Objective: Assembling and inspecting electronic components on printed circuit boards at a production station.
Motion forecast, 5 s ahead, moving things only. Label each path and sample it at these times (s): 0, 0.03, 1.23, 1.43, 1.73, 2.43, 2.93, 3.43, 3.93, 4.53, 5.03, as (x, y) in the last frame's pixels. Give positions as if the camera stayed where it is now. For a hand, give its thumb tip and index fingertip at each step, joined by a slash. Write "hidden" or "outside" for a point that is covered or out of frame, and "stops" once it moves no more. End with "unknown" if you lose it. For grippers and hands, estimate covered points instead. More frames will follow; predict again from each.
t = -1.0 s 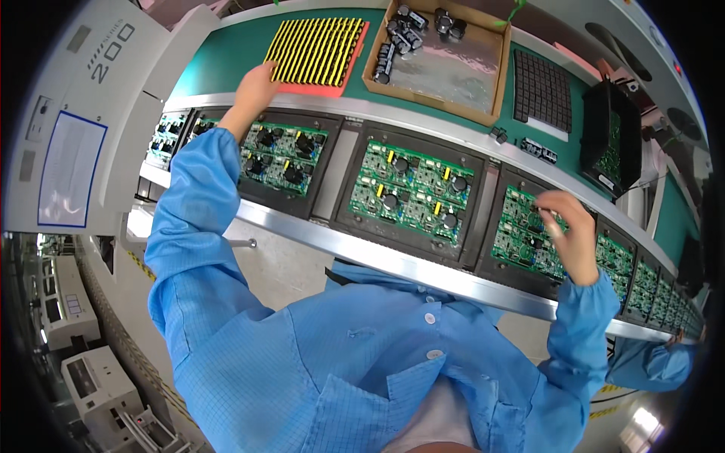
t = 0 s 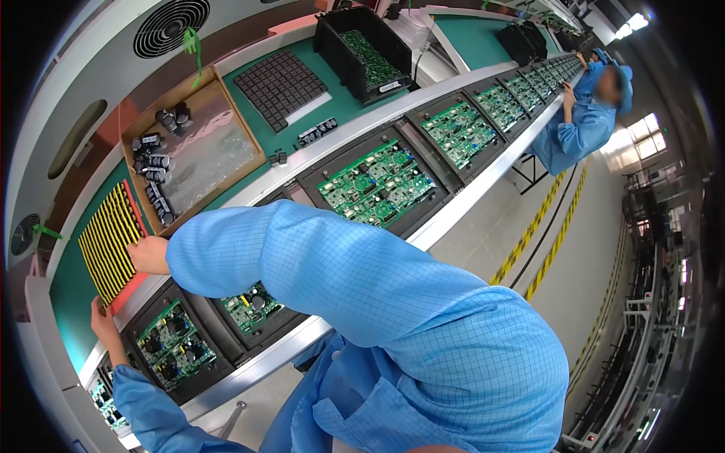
yellow box capacitor: hidden hidden (407, 147) (398, 151) (393, 153) (395, 152) (406, 183) stops
yellow box capacitor: hidden hidden (87, 249) (236, 188) (333, 185) (343, 186) (342, 187) (342, 184) (342, 184) (342, 184) hidden
yellow box capacitor: hidden hidden (86, 256) (228, 198) (330, 187) hidden hidden (365, 204) stops
left hand: (107, 305)/(99, 296) (107, 305)/(99, 296) (91, 262)/(82, 254) (236, 199)/(228, 179) (333, 192)/(331, 181) (343, 193)/(339, 184) (340, 192)/(337, 185) (363, 219)/(361, 207) (358, 222)/(362, 212) (184, 184)/(190, 166) (173, 180)/(176, 169)
right hand: (145, 263)/(142, 257) (145, 262)/(142, 256) (399, 152)/(391, 138) (393, 160)/(384, 146) (389, 164)/(381, 152) (396, 161)/(388, 149) (410, 189)/(404, 176) (416, 159)/(414, 150) (416, 158)/(413, 151) (383, 143)/(372, 134) (189, 147)/(171, 140)

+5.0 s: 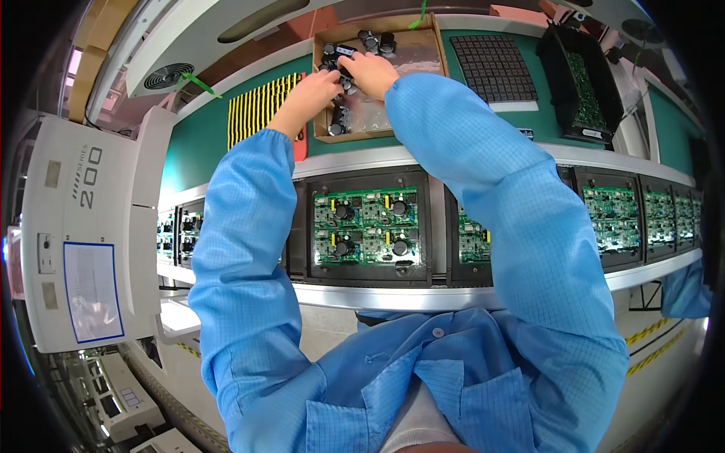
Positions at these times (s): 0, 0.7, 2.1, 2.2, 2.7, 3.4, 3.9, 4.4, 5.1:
black cylindrical capacitor: hidden hidden (399, 123) (399, 123) (479, 154) (570, 205) (553, 239) stops
black cylindrical capacitor: hidden (359, 131) (359, 131) (359, 131) (359, 131) (359, 131) (359, 131) (359, 131) (489, 225)
left hand: (329, 100)/(336, 92) (483, 207)/(498, 192) (485, 209)/(501, 199) (489, 210)/(504, 200) (497, 201)/(508, 185) (485, 208)/(501, 195) (482, 205)/(499, 195) (436, 152)/(451, 131) (471, 230)/(485, 207)
right hand: (357, 79)/(342, 65) (551, 210)/(547, 191) (542, 189)/(540, 168) (529, 160)/(526, 139) (372, 121)/(383, 104) (563, 217)/(566, 194) (552, 248)/(551, 232) (545, 250)/(545, 231) (588, 72)/(586, 66)

